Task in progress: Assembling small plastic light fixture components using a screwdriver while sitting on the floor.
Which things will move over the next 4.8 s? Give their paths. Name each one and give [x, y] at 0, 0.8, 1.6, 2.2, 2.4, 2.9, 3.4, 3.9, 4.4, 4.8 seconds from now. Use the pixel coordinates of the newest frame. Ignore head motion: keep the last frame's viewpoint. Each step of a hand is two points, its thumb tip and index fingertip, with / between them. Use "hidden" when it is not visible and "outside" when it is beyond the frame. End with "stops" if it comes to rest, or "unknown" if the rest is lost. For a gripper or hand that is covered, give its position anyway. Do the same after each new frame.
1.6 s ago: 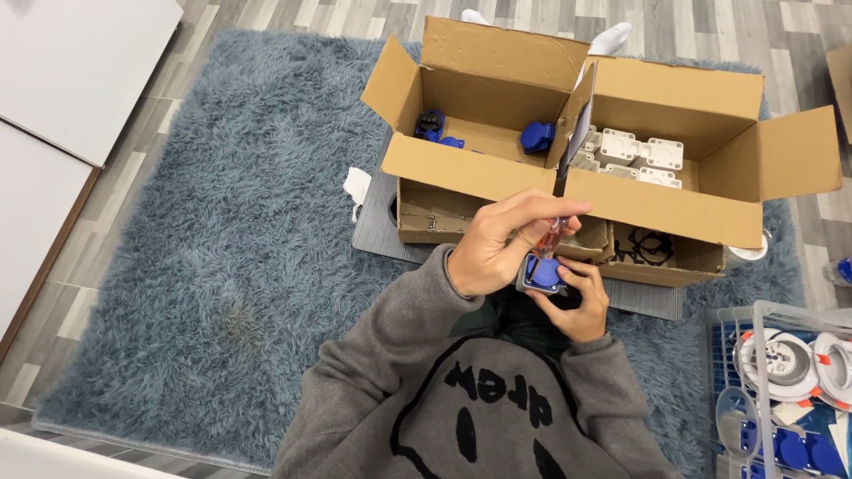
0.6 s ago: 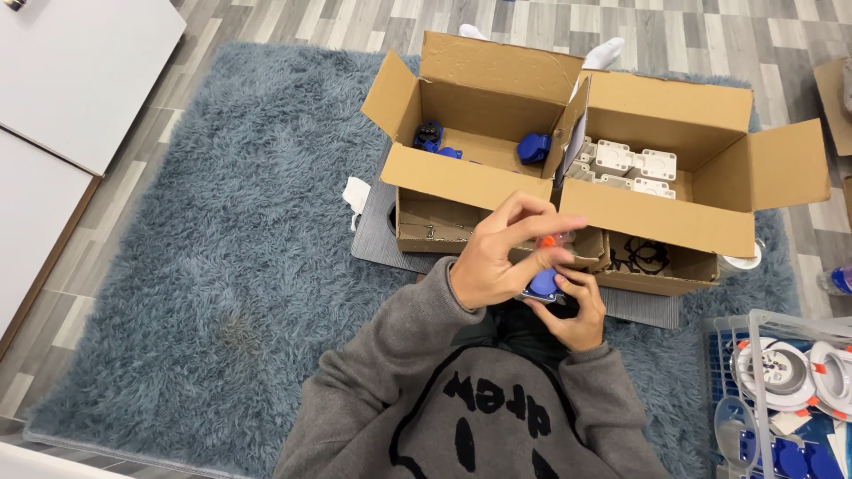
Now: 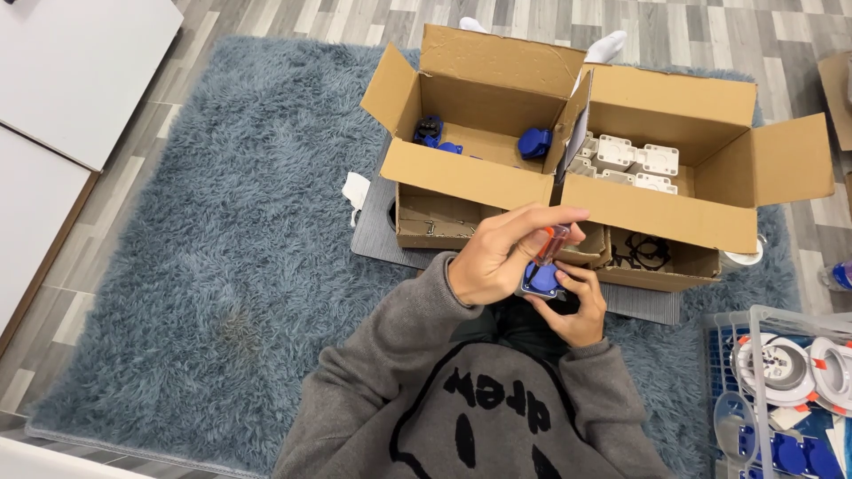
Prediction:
left hand: [545, 230]/[581, 212] [549, 230]/[583, 211] [547, 230]/[579, 206] [562, 245]/[572, 201] [545, 227]/[577, 207] [563, 244]/[569, 197] [558, 239]/[569, 195] [547, 231]/[577, 202] [567, 254]/[571, 203] [570, 253]/[572, 201]

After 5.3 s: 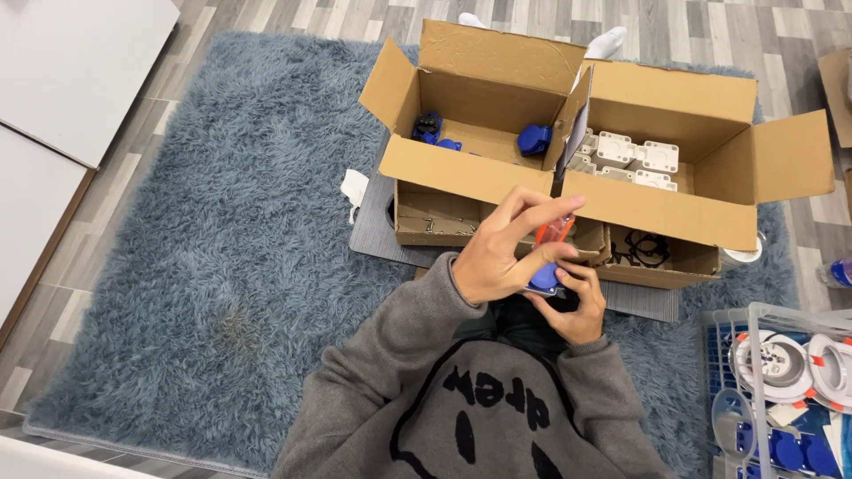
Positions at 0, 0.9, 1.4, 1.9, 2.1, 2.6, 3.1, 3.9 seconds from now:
orange-handled screwdriver: [552, 233] [560, 227] [558, 236] [551, 239] [549, 237] [383, 212] [405, 213] [389, 229]
left hand: [569, 251]/[575, 198] [562, 239]/[579, 196] [555, 243]/[584, 205] [566, 255]/[579, 202] [567, 254]/[573, 197] [400, 218]/[317, 186] [425, 214]/[373, 188] [401, 231]/[325, 217]

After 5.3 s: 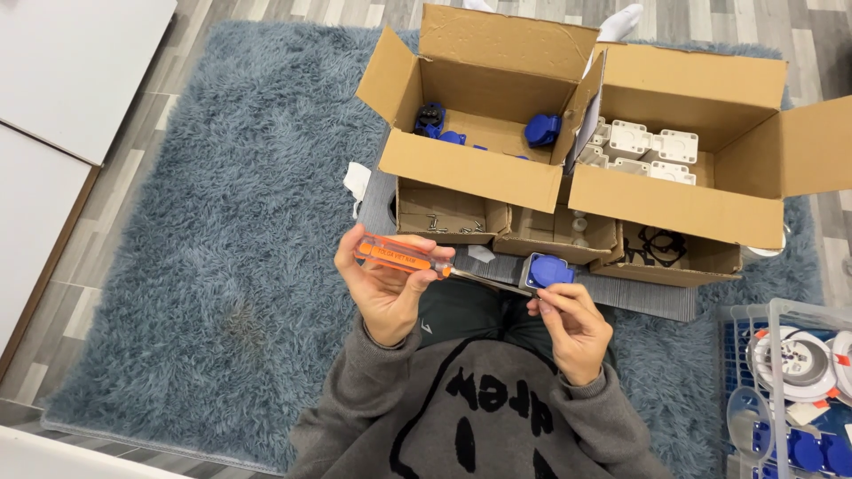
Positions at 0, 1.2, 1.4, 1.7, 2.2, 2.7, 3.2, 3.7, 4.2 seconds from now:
orange-handled screwdriver: [423, 263] [420, 251] [404, 241] [423, 234] [463, 226] [480, 220] [492, 210] [525, 204] [550, 217]
small metal screw: [535, 297] [532, 291] [513, 267] [512, 263] [510, 255] [513, 261] [511, 256] hidden hidden
left hand: [432, 270]/[357, 221] [430, 254]/[348, 207] [418, 245]/[329, 203] [446, 242]/[371, 195] [487, 237]/[442, 182] [499, 230]/[467, 174] [513, 220]/[488, 163] [543, 224]/[531, 168] [571, 228]/[573, 195]
right hand: [542, 301]/[540, 289] [522, 299]/[544, 280] [518, 280]/[526, 271] [515, 272]/[522, 274] [524, 280]/[533, 289] [530, 282]/[542, 290] [530, 282]/[544, 288] [534, 284]/[550, 294] [532, 285]/[548, 295]

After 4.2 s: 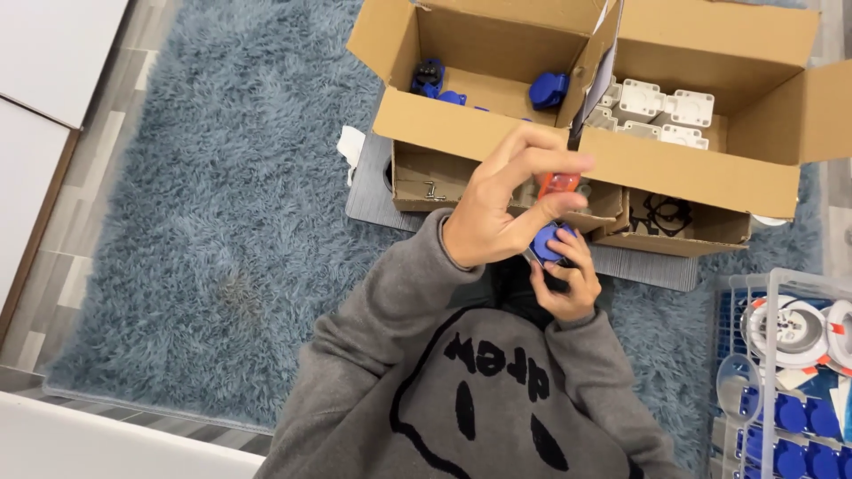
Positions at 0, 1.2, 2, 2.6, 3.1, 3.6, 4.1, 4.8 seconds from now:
orange-handled screwdriver: [559, 189] [557, 207] [564, 209] stops
left hand: [581, 201]/[586, 165] [554, 188]/[592, 162] [554, 188]/[597, 170] [578, 209]/[595, 160] [567, 196]/[598, 165] [552, 185]/[596, 162] [578, 210]/[600, 165] [557, 184]/[597, 161]

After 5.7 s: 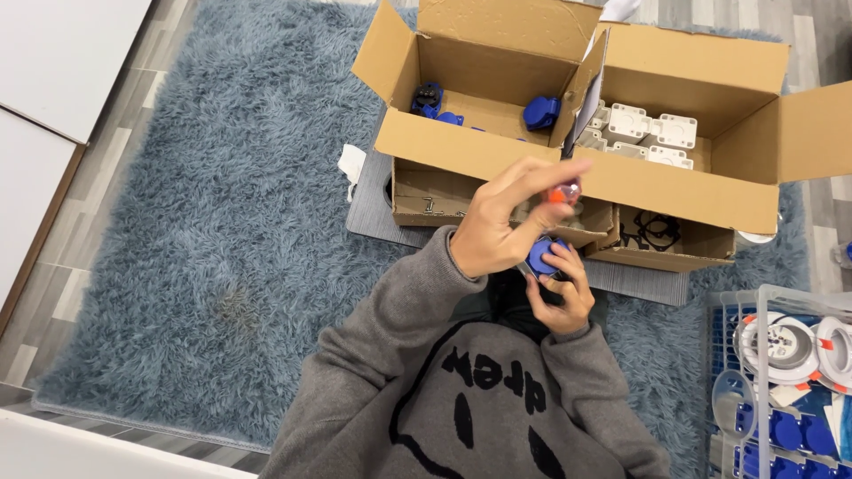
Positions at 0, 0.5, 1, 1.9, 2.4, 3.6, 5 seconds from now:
orange-handled screwdriver: [559, 198] [548, 190] [547, 188] [538, 191] [542, 311] hidden hidden
blue and white socket housing: [542, 257] [540, 256] [542, 256] [542, 256] [545, 255] [546, 251] [529, 292]
left hand: [570, 211]/[582, 162] [564, 201]/[574, 150] [563, 199]/[573, 149] [552, 202]/[553, 151] [538, 322]/[559, 299] [541, 274]/[532, 245] [522, 316]/[522, 260]
right hand: [528, 272]/[540, 276] [527, 271]/[539, 275] [528, 270]/[540, 275] [527, 274]/[544, 284] [527, 274]/[542, 275] [574, 276]/[580, 278] [524, 325]/[549, 271]

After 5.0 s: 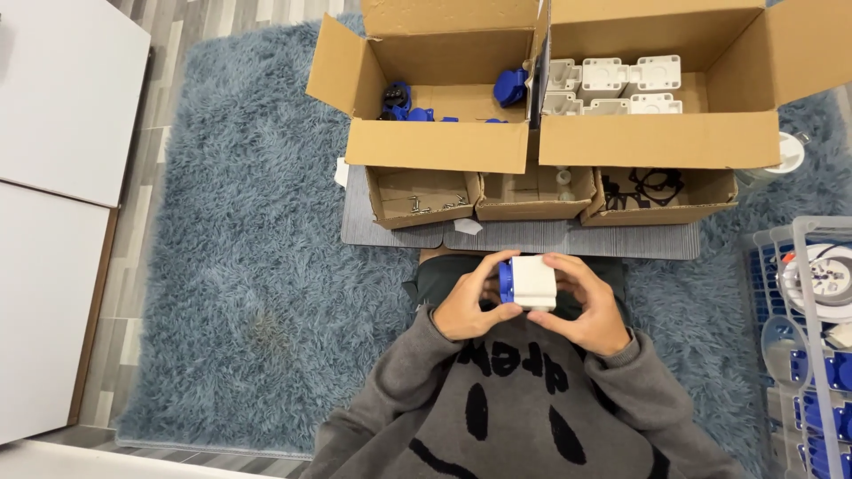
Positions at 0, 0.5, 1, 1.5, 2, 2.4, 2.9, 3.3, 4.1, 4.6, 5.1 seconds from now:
blue and white socket housing: [528, 282] [528, 285] [519, 286] [518, 283] [516, 288] [512, 291] [520, 287] stops
right hand: [529, 316]/[546, 256] [541, 292]/[545, 250] [537, 304]/[537, 250] [534, 310]/[538, 261] [542, 296]/[540, 259] [529, 313]/[533, 266] [537, 302]/[539, 256] [535, 309]/[543, 249] [544, 296]/[538, 250] [526, 313]/[532, 260] [546, 291]/[538, 257]

